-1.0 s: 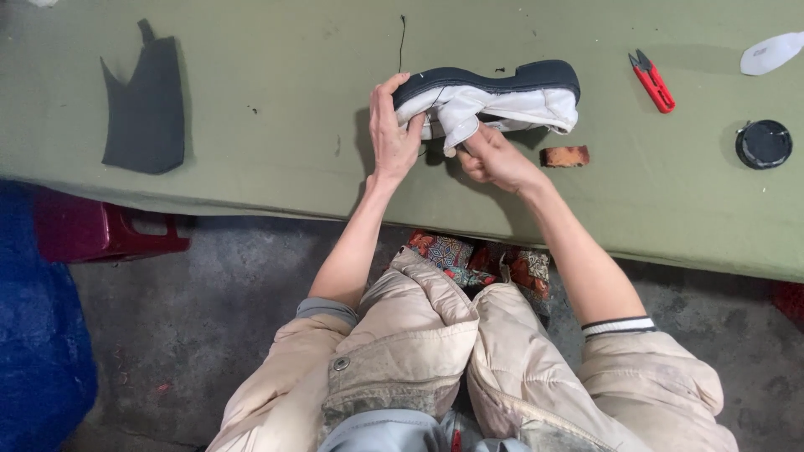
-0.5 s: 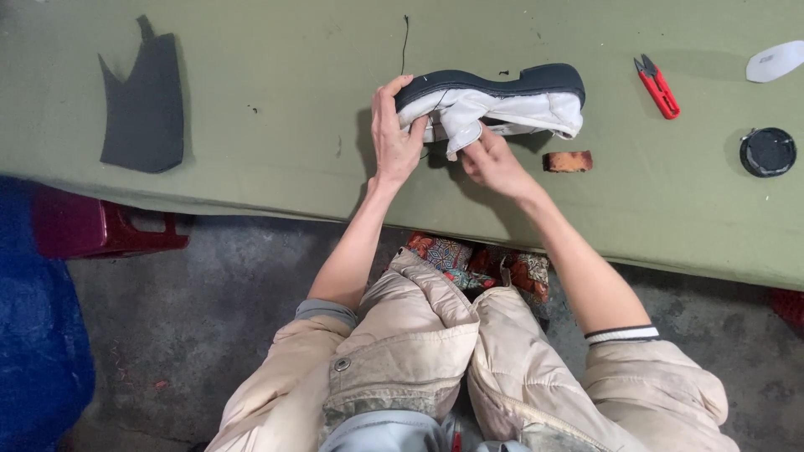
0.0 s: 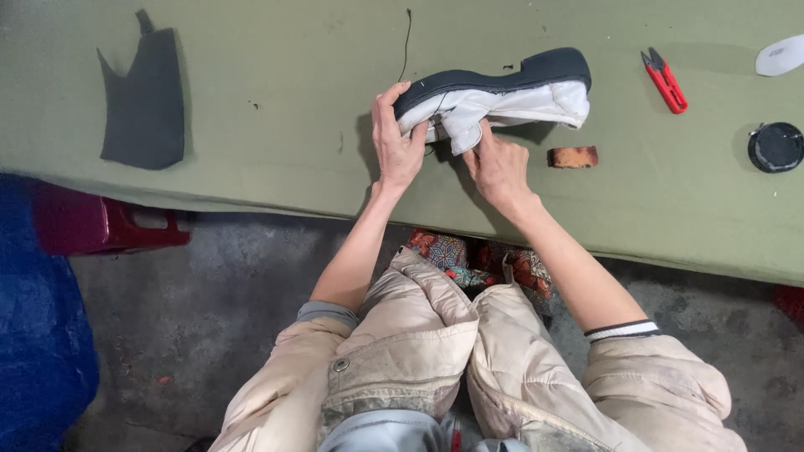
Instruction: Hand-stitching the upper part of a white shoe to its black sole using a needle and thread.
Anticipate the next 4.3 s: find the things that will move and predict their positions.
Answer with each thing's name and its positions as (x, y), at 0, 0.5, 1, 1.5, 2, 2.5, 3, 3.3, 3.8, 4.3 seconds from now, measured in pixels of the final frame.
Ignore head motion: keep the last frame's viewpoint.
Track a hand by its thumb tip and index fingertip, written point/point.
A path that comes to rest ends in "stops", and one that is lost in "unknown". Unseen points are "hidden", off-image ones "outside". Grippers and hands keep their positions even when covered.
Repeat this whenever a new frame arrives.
right hand: (469, 151)/(478, 119) (468, 136)/(480, 158) (465, 143)/(468, 129) (466, 144)/(470, 137) (469, 135)/(481, 154) (467, 144)/(471, 128) (466, 144)/(466, 139) (471, 149)/(479, 126) (470, 146)/(471, 141) (472, 137)/(490, 160)

